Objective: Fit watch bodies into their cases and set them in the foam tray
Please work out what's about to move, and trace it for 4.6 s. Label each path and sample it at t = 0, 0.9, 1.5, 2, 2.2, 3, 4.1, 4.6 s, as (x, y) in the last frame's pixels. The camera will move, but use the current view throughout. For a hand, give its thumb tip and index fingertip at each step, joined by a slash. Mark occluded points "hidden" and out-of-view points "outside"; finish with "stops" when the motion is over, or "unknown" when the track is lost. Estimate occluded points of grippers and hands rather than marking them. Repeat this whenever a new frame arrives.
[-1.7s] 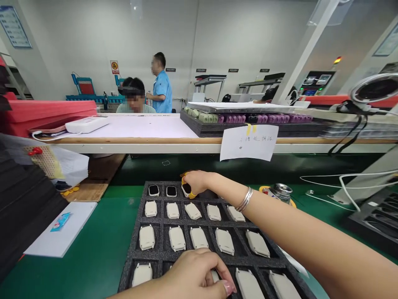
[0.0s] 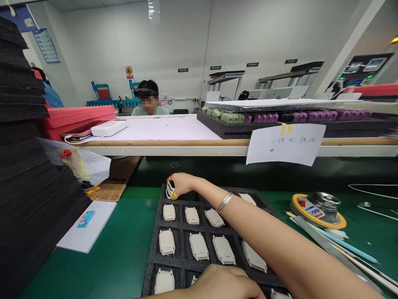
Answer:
stack of beige smartwatch bodies: (170, 190) (234, 242) (244, 247) (221, 242) (226, 248) (227, 255) (230, 253) (232, 245)
white wiping cloth: (352, 285) (352, 285) (352, 285) (352, 285) (352, 285) (248, 240) hidden hidden
right hand: (169, 192)/(169, 188) (223, 267)/(214, 222) (224, 268)/(225, 209) (220, 263)/(208, 229) (238, 285)/(226, 220) (255, 264)/(254, 271) (253, 237)/(248, 238) (288, 284)/(258, 227)

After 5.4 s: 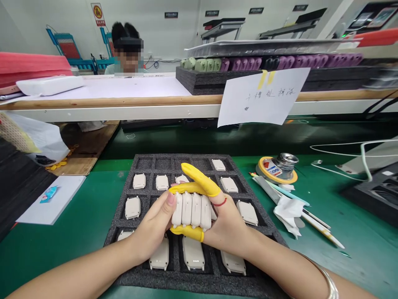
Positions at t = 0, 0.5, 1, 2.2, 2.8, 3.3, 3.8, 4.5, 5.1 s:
stack of beige smartwatch bodies: (191, 211) (192, 213) (184, 218) (181, 215) (182, 213) (184, 224) (192, 217) (191, 216) (187, 218)
left hand: (176, 190)/(191, 181) (188, 205)/(194, 193) (212, 243)/(197, 203) (207, 233)/(200, 205) (205, 229)/(192, 199) (199, 230)/(198, 210) (212, 250)/(197, 197) (212, 243)/(199, 210) (213, 243)/(191, 203)
right hand: (172, 226)/(175, 175) (174, 228)/(174, 184) (176, 231)/(166, 193) (175, 209)/(162, 202) (203, 186)/(178, 176) (178, 221)/(170, 181) (177, 239)/(176, 197) (176, 235)/(172, 195) (172, 238)/(170, 187)

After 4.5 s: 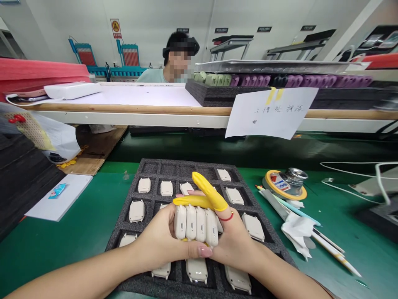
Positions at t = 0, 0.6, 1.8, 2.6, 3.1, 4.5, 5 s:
stack of beige smartwatch bodies: (196, 224) (192, 226) (187, 219) (188, 221) (191, 222) stops
orange plastic pry stick: hidden hidden hidden (362, 161) (287, 171) (240, 230) (280, 225)
left hand: (217, 253)/(204, 218) (218, 254)/(196, 211) (210, 238)/(192, 197) (205, 243)/(195, 210) (206, 247)/(194, 212) stops
right hand: (180, 242)/(179, 201) (176, 245)/(177, 193) (261, 208)/(263, 209) (316, 159)/(308, 160) (262, 174)/(260, 180) (215, 229)/(218, 243) (241, 221)/(234, 232)

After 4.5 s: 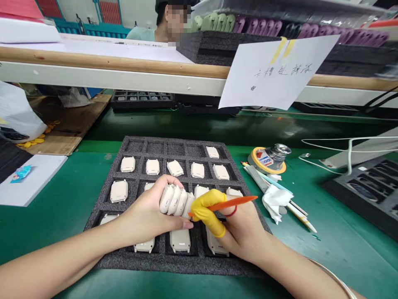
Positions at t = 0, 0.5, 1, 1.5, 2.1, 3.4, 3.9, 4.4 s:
stack of beige smartwatch bodies: (177, 202) (176, 201) (173, 200) (171, 197) (171, 198) (174, 201) (172, 195) (173, 194)
orange plastic pry stick: (224, 204) (267, 197) (248, 186) stops
left hand: (192, 224)/(180, 190) (190, 222)/(179, 188) (189, 216)/(178, 186) (189, 210)/(175, 182) (190, 208)/(174, 181) (190, 219)/(179, 189) (188, 211)/(175, 181) (191, 213)/(173, 176)
right hand: (199, 205)/(201, 218) (227, 195)/(219, 206) (273, 183)/(277, 189) (265, 194)/(273, 191) (286, 165)/(289, 163) (197, 207)/(190, 210) (232, 176)/(230, 175) (288, 176)/(297, 151)

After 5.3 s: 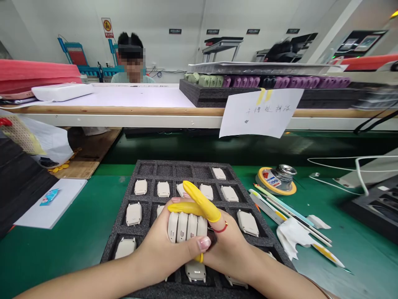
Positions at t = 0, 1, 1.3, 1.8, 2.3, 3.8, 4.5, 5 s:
stack of beige smartwatch bodies: (187, 228) (193, 232) (196, 233) (190, 238) (192, 244) (173, 220) (178, 229) (179, 227)
beige smartwatch body: hidden hidden hidden hidden hidden (186, 217) (186, 229) (188, 227)
left hand: (209, 235)/(198, 207) (199, 228)/(202, 201) (188, 236)/(198, 208) (210, 258)/(197, 214) (200, 254)/(204, 223) (180, 200)/(193, 208) (172, 206)/(200, 217) (173, 203)/(191, 209)
right hand: (179, 239)/(173, 204) (181, 245)/(177, 205) (181, 252)/(181, 205) (202, 276)/(208, 194) (200, 212)/(177, 195) (184, 233)/(189, 220) (181, 248)/(186, 207) (222, 222)/(221, 215)

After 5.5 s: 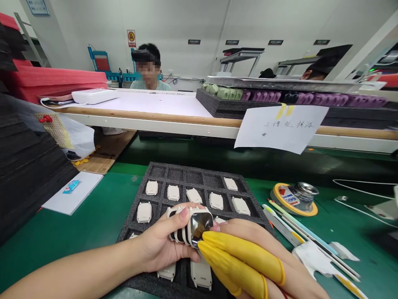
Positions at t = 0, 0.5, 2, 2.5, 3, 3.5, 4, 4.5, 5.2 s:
stack of beige smartwatch bodies: (188, 226) (182, 222) (189, 227) (188, 224) (187, 226) (179, 223) (181, 216) (187, 223) (190, 229)
beige smartwatch body: (200, 228) (203, 227) hidden (214, 209) stops
beige smartwatch body: hidden hidden (199, 227) (196, 224) (197, 225) (201, 226) (216, 202) stops
left hand: (189, 207)/(202, 211) (190, 201)/(199, 211) (193, 198)/(205, 216) (190, 196)/(205, 213) (190, 199)/(207, 213) (191, 201)/(196, 217) (193, 207)/(191, 206) (190, 195)/(204, 216) (193, 198)/(211, 222)
right hand: (223, 263)/(210, 246) (198, 244)/(203, 210) (210, 219)/(211, 223) (236, 204)/(238, 198) (220, 254)/(198, 239) (196, 240)/(200, 210) (212, 210)/(210, 189) (205, 237)/(206, 205) (228, 201)/(233, 187)

